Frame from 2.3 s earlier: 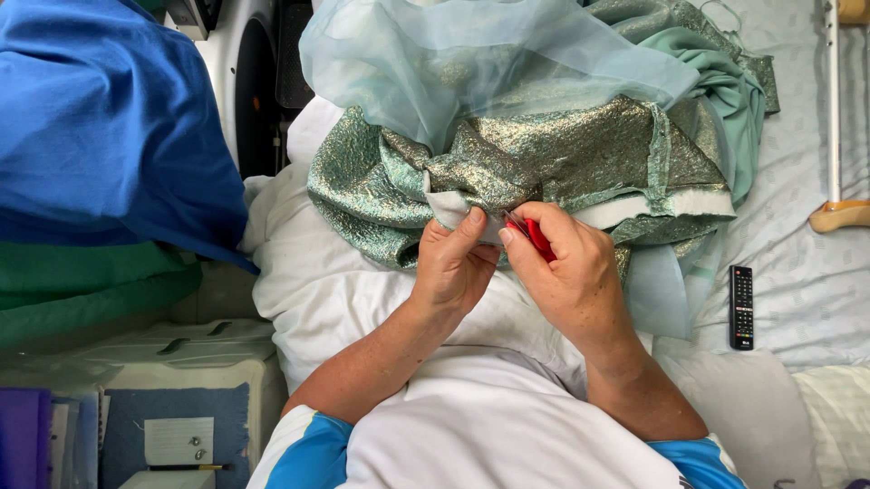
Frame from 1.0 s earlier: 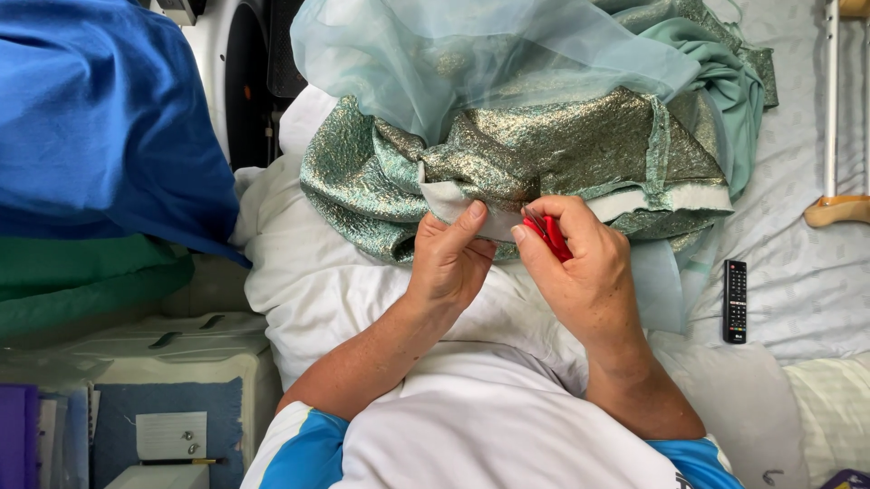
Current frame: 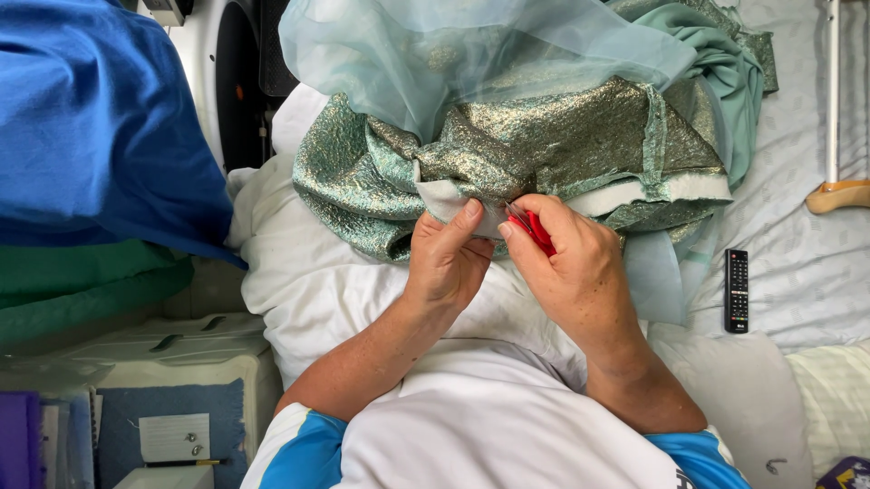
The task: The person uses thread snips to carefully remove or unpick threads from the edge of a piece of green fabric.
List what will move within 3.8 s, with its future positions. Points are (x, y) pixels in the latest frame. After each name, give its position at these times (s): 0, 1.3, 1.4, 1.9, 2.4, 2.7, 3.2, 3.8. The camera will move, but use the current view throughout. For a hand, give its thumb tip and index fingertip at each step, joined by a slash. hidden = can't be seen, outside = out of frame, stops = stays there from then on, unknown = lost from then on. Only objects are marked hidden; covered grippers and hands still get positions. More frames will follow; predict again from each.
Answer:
left hand: (474, 204)/(476, 201) (476, 203)/(478, 198) (475, 202)/(477, 198) (475, 205)/(478, 198) (474, 206)/(476, 201) (474, 205)/(476, 201) (481, 211)/(477, 201) (491, 213)/(485, 199)

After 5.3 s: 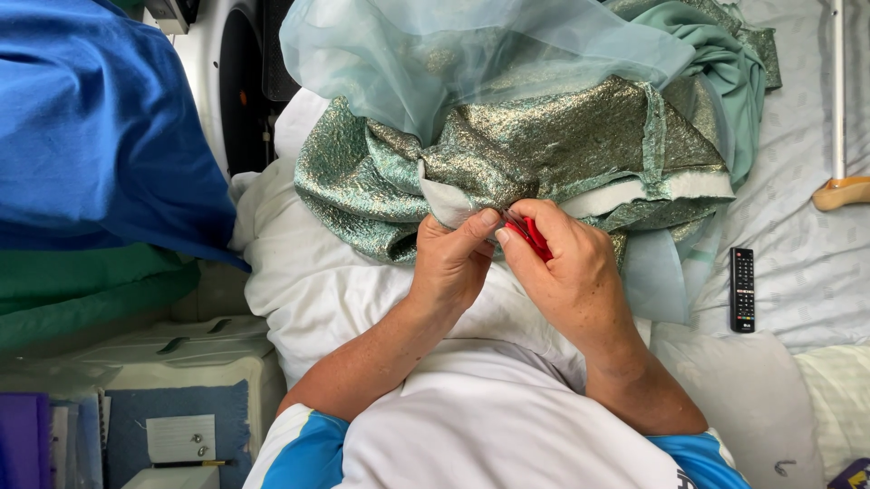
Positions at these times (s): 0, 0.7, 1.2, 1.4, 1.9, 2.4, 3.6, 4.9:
red thread snips: (529, 235) (526, 236) (526, 235) (528, 235) (546, 230) (539, 229) (531, 237) (527, 239)
right hand: (506, 234)/(509, 217) (506, 234)/(508, 222) (505, 235)/(507, 223) (507, 235)/(508, 225) (519, 226)/(524, 218) (513, 216)/(507, 219) (508, 236)/(504, 223) (511, 237)/(512, 223)

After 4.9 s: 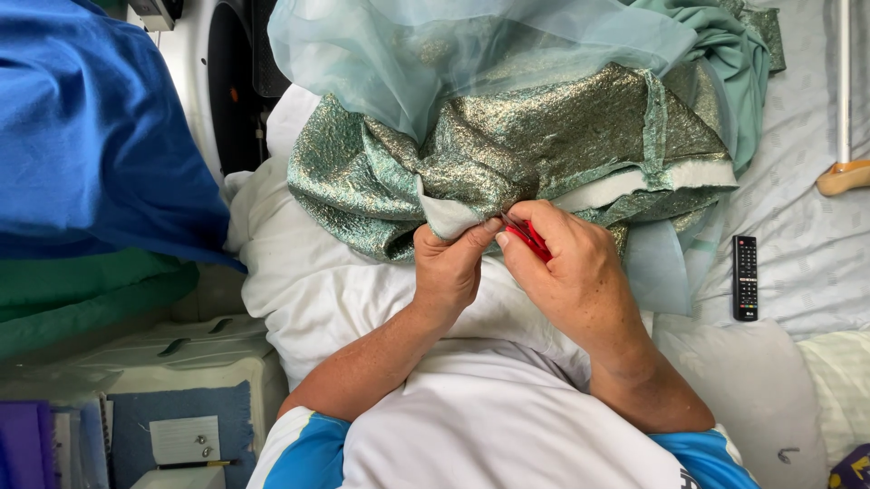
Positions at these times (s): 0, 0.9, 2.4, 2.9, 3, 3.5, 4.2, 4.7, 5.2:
red thread snips: (526, 238) (523, 240) (521, 240) (521, 239) (522, 241) (524, 240) (565, 231) (558, 215) (552, 208)
right hand: (509, 236)/(510, 221) (505, 235)/(504, 229) (502, 233)/(502, 225) (504, 233)/(504, 228) (504, 233)/(504, 228) (501, 234)/(504, 230) (526, 216)/(525, 210) (520, 204)/(509, 200) (510, 202)/(503, 198)

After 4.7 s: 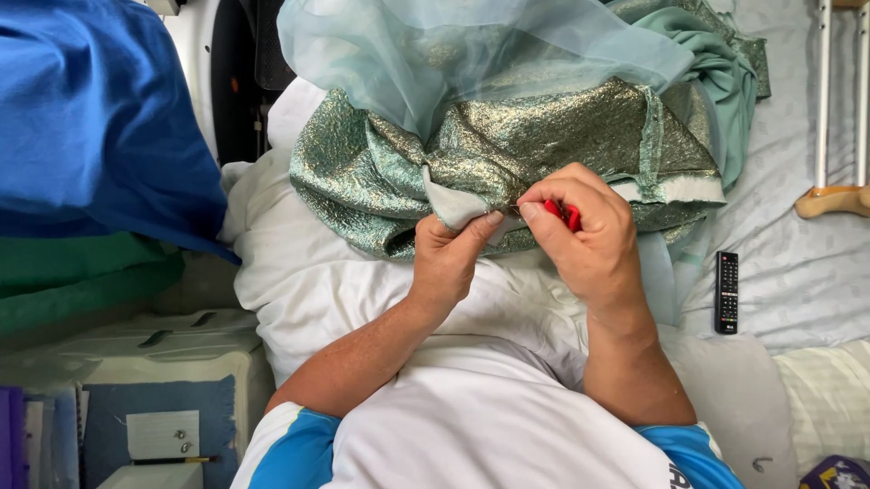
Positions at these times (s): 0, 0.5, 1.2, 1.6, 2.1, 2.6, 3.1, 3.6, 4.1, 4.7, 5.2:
red thread snips: (563, 215) (557, 208) (693, 270) (729, 359) (542, 205) (553, 205) (557, 213) (562, 215) (546, 201) (512, 235) (537, 210)
green metallic fabric garment with sheer layer: (523, 125) (524, 124) (534, 129) (530, 130) (524, 128) (515, 124) (523, 124) (538, 161) (523, 127) (538, 132) (534, 127)
left hand: (505, 220)/(502, 206) (504, 215)/(501, 201) (487, 213)/(485, 207) (473, 199)/(485, 207) (485, 213)/(483, 222) (453, 200)/(460, 206) (468, 207)/(461, 208) (486, 232)/(485, 221) (463, 196)/(461, 210) (466, 192)/(456, 199) (455, 210)/(430, 194)
right hand: (527, 203)/(517, 199) (518, 201)/(511, 197) (687, 238)/(691, 233) (714, 349)/(727, 369) (504, 207)/(504, 188) (511, 197)/(511, 193) (522, 198)/(517, 197) (517, 193)/(506, 189) (508, 194)/(503, 198) (484, 223)/(480, 224) (506, 209)/(496, 192)

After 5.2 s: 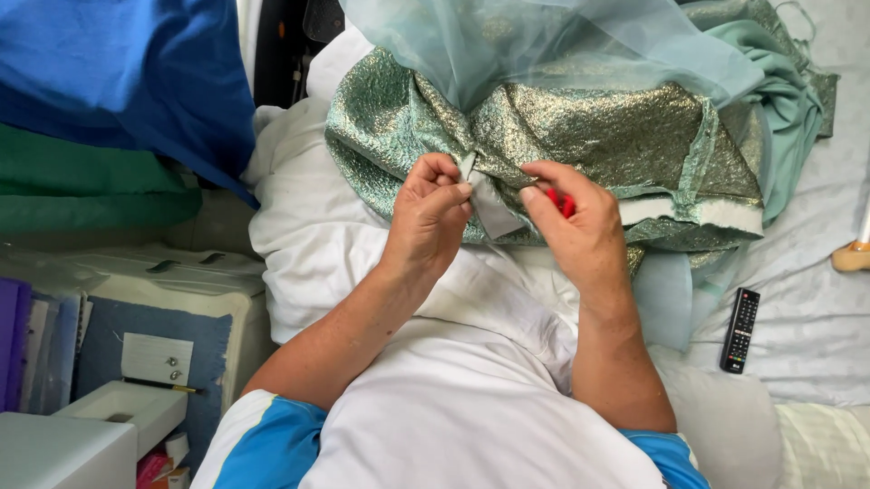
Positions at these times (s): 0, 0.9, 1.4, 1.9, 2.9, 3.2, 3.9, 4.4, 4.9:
red thread snips: (559, 201) (548, 182) (576, 131) (574, 134) (596, 184) (590, 188) (558, 212) (552, 214) (545, 214)
green metallic fabric garment with sheer layer: (571, 117) (561, 109) (579, 109) (577, 107) (574, 107) (566, 104) (543, 114) (535, 113) (540, 120)
left hand: (475, 188)/(452, 168) (488, 188)/(482, 186) (473, 159)/(460, 174) (486, 157)/(465, 168) (514, 200)/(503, 186) (524, 208)/(515, 194) (521, 188)/(514, 177) (514, 187)/(506, 180) (510, 184)/(506, 185)
right hand: (527, 195)/(520, 176) (508, 170)/(506, 178) (532, 130)/(534, 149) (530, 141)/(532, 146) (552, 153)/(549, 153) (551, 157)/(549, 155) (523, 198)/(533, 195) (517, 193)/(526, 186) (521, 217)/(521, 198)

